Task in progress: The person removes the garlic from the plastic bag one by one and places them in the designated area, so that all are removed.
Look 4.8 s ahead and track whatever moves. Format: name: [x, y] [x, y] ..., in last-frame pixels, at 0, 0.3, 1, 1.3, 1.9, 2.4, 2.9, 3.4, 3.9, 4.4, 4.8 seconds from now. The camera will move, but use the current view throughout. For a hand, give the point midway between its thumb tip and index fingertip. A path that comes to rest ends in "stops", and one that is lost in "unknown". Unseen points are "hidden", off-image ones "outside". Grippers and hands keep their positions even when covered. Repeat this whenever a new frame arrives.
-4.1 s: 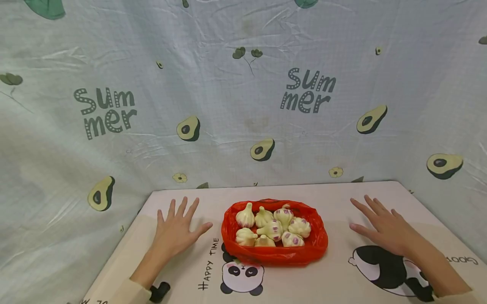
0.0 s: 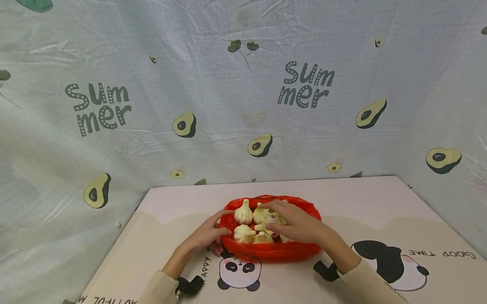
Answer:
white garlic bulb: [243, 234] [243, 234] [243, 234] [243, 234] [243, 234] [243, 234] [242, 234] [242, 235] [241, 234] [243, 226] [246, 219]
right hand: [260, 218] [257, 221] [244, 224] [238, 226] [240, 230] [238, 236] [235, 239] [237, 241] [236, 239] [237, 229] [240, 222]

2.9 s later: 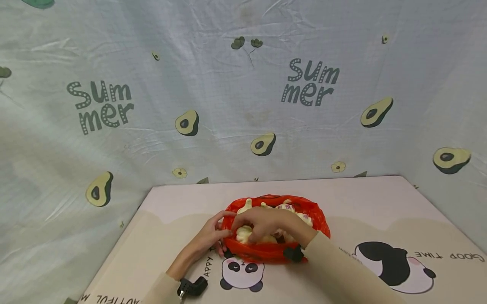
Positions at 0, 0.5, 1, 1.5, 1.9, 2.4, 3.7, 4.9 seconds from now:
white garlic bulb: [244, 234] [244, 235] [243, 233] [246, 226] [249, 219] [264, 210] [322, 189] [339, 190]
right hand: [238, 239] [240, 241] [238, 239] [240, 229] [243, 222] [257, 210] [316, 186] [333, 186]

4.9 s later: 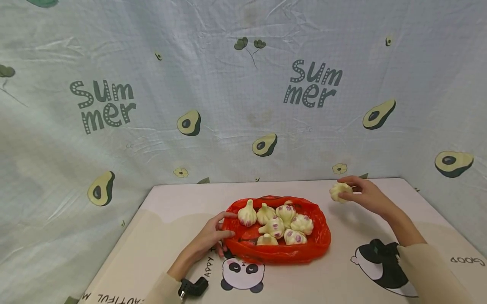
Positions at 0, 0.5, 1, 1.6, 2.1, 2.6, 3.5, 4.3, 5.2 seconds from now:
white garlic bulb: [340, 193] [338, 195] [339, 196] [336, 200] stops
right hand: [334, 188] [331, 191] [332, 192] [328, 196] [328, 198] [329, 199] [332, 197] [316, 188] [281, 196]

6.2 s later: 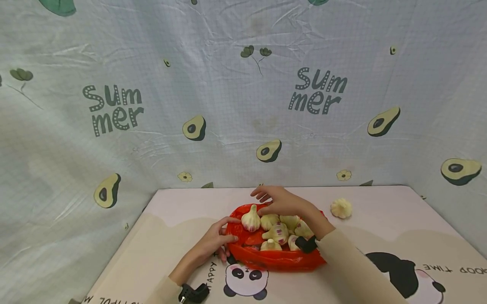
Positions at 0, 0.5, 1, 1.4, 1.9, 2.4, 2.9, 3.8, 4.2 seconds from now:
white garlic bulb with purple streaks: [250, 220] [250, 220] [250, 221] [251, 222] [250, 222] [249, 221] [250, 214] [264, 201] [279, 202]
right hand: [251, 205] [247, 210] [247, 214] [246, 219] [243, 221] [242, 222] [244, 218] [256, 205] [271, 206]

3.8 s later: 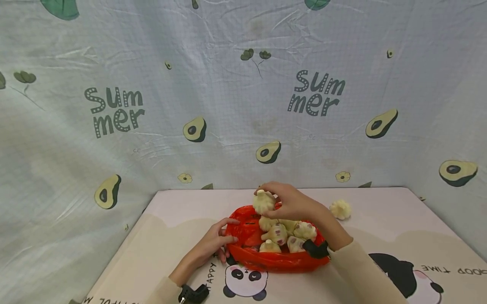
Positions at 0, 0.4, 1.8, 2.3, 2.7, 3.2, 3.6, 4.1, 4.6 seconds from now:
white garlic bulb with purple streaks: [263, 202] [279, 203] [309, 193] [314, 190] [321, 187] [330, 185] [334, 184] [342, 186] [350, 187]
right hand: [256, 206] [270, 207] [302, 195] [306, 194] [313, 191] [323, 187] [327, 186] [334, 186] [342, 188]

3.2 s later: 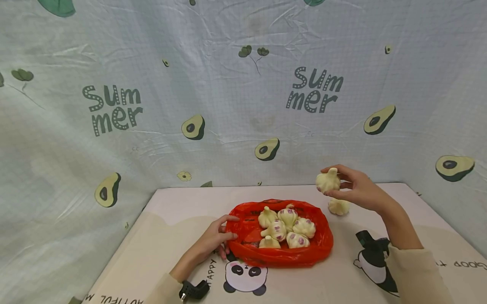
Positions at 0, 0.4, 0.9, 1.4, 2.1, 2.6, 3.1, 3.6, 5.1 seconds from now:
white garlic bulb with purple streaks: [328, 182] [333, 181] [340, 182] [348, 184] [358, 188] [362, 194] [362, 199] [361, 203] [361, 205]
right hand: [321, 184] [325, 183] [333, 183] [340, 185] [349, 188] [353, 193] [354, 199] [354, 203] [356, 200]

